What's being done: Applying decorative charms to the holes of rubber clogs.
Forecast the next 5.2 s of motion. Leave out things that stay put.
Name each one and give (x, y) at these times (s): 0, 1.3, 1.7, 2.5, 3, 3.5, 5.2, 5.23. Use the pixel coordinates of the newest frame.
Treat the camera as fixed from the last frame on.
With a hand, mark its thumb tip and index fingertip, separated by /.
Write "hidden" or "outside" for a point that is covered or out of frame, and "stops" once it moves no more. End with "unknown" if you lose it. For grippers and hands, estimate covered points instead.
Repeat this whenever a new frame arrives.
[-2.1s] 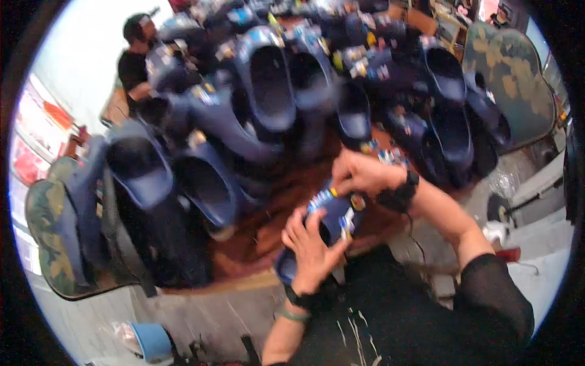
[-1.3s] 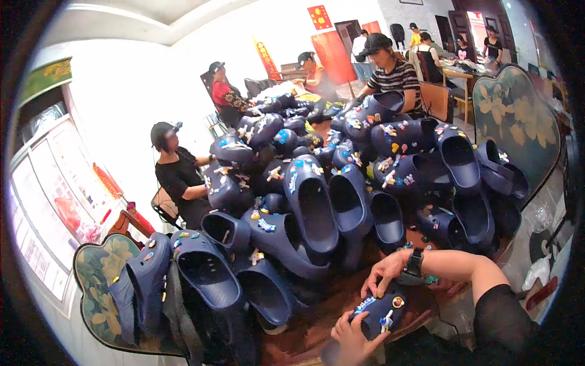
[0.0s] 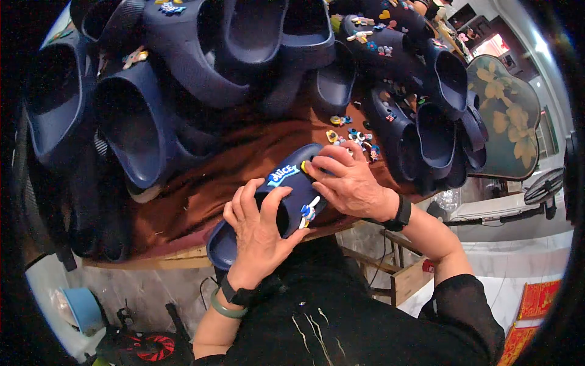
left hand: (301, 231)/(288, 190) (300, 229)/(279, 186) (295, 228)/(271, 186) (292, 227)/(267, 186) (295, 229)/(272, 187) (296, 229)/(273, 189) (292, 231)/(266, 189) (291, 230)/(265, 188)
right hand: (318, 186)/(309, 167) (296, 173)/(289, 147) (284, 169)/(284, 151) (338, 138)/(340, 140) (309, 169)/(309, 161) (312, 168)/(309, 162) (290, 162)/(293, 151) (289, 163)/(292, 152)

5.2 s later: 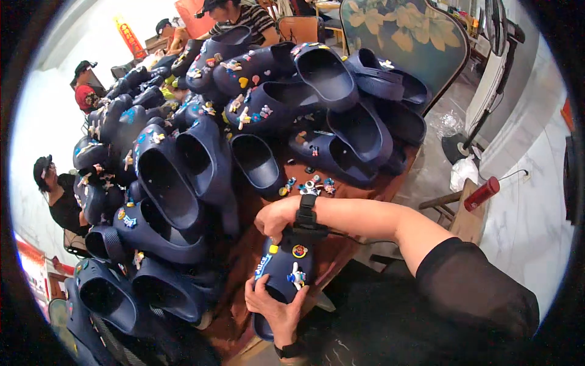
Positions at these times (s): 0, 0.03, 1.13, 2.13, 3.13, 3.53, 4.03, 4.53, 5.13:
navy clog with Alice charm: (283, 273) (283, 273) (283, 273) (280, 275) (275, 276) (273, 279) (280, 271) stops
left hand: (307, 289)/(265, 277) (306, 289)/(264, 278) (310, 280)/(271, 270) (311, 277)/(271, 266) (312, 281)/(272, 269) (304, 286)/(265, 274) stops

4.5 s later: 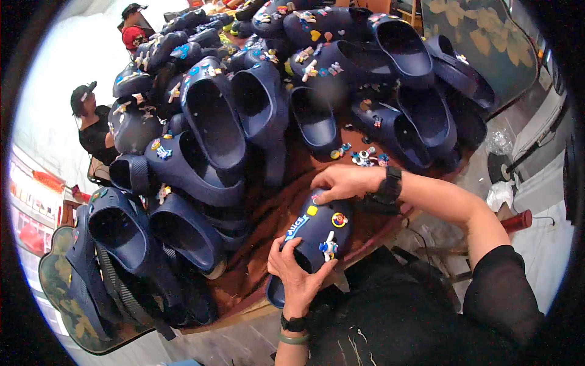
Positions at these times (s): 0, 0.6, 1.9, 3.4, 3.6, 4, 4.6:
navy clog with Alice charm: (314, 236) (316, 234) (307, 234) (151, 130) stops
left hand: (333, 260)/(296, 238) (332, 258)/(293, 236) (331, 254)/(293, 229) (190, 277)/(271, 243) unknown
right hand: (320, 195)/(314, 187) (345, 172)/(344, 170) (335, 217)/(330, 205) (353, 220)/(350, 215) (357, 213)/(354, 208) (358, 221)/(355, 216) (360, 215)/(356, 212)

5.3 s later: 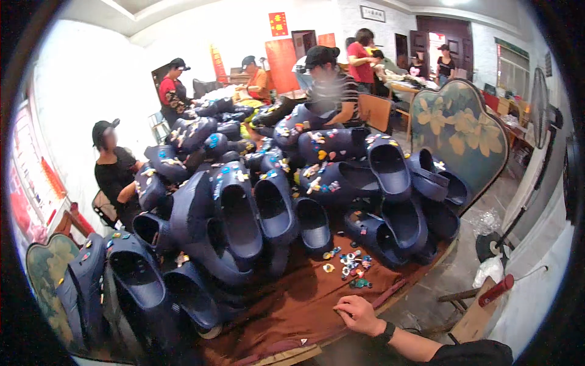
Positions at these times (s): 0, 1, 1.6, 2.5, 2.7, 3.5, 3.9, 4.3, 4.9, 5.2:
navy clog with yellow heart charm: (388, 166) (388, 166) (386, 167) (292, 321) (293, 311) (294, 321) (297, 325) (303, 309) stops
small pink bow charm: hidden hidden hidden (284, 304) (278, 300) (286, 301) (292, 303) (295, 292) hidden hidden
pink and white figure charm: hidden hidden hidden (299, 291) (293, 286) hidden hidden (317, 280) hidden hidden
yellow and white figure charm: hidden hidden hidden hidden (311, 298) hidden hidden (327, 297) hidden hidden
right hand: (340, 313)/(337, 309) (379, 230)/(380, 221) (407, 174)/(410, 178) (312, 310)/(310, 284) (312, 304)/(307, 274) (293, 295)/(295, 290) (297, 297)/(296, 294) (317, 273)/(316, 265) (287, 290)/(289, 293) (289, 295)/(290, 295)

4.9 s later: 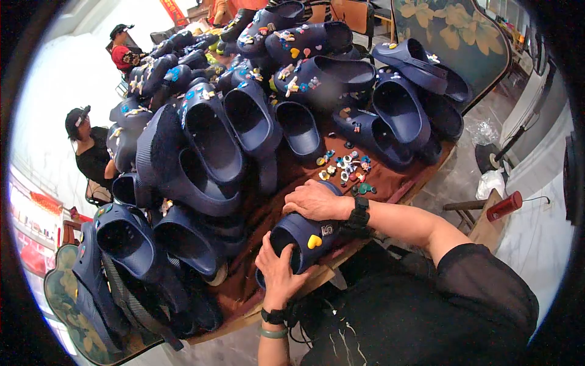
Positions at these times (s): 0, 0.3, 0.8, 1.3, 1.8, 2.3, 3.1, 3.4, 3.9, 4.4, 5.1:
navy clog with yellow heart charm: (306, 231) (306, 233) (306, 228) (307, 233) (305, 232) (308, 236) (308, 233) (301, 238) (293, 231) (297, 228) (303, 232)
right hand: (285, 209)/(289, 212) (288, 215)/(289, 214) (284, 213)/(284, 209) (283, 214)/(292, 209) (282, 221)/(292, 213) (277, 220)/(289, 216) (277, 223)/(287, 219) (288, 210)/(293, 205) (295, 200)/(290, 190) (300, 195)/(303, 191) (300, 190)/(308, 189)

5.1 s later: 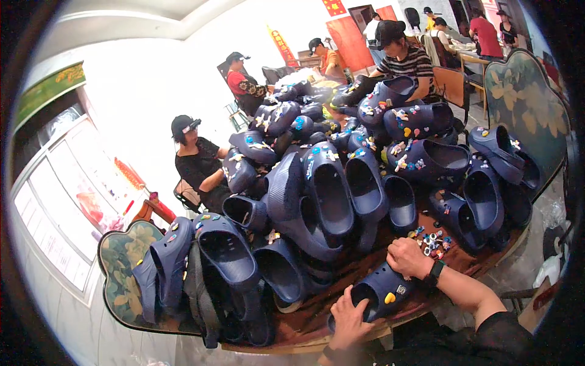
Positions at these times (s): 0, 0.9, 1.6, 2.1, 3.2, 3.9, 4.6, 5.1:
yellow and white figure charm: hidden (405, 275) (405, 274) (404, 272) (399, 273) (393, 267) hidden hidden
right hand: (388, 255)/(394, 255) (397, 260)/(398, 259) (423, 243)/(423, 239) (399, 262)/(402, 245) (400, 265)/(399, 249) (394, 270)/(395, 259) (396, 272)/(401, 265) (405, 277)/(406, 276)

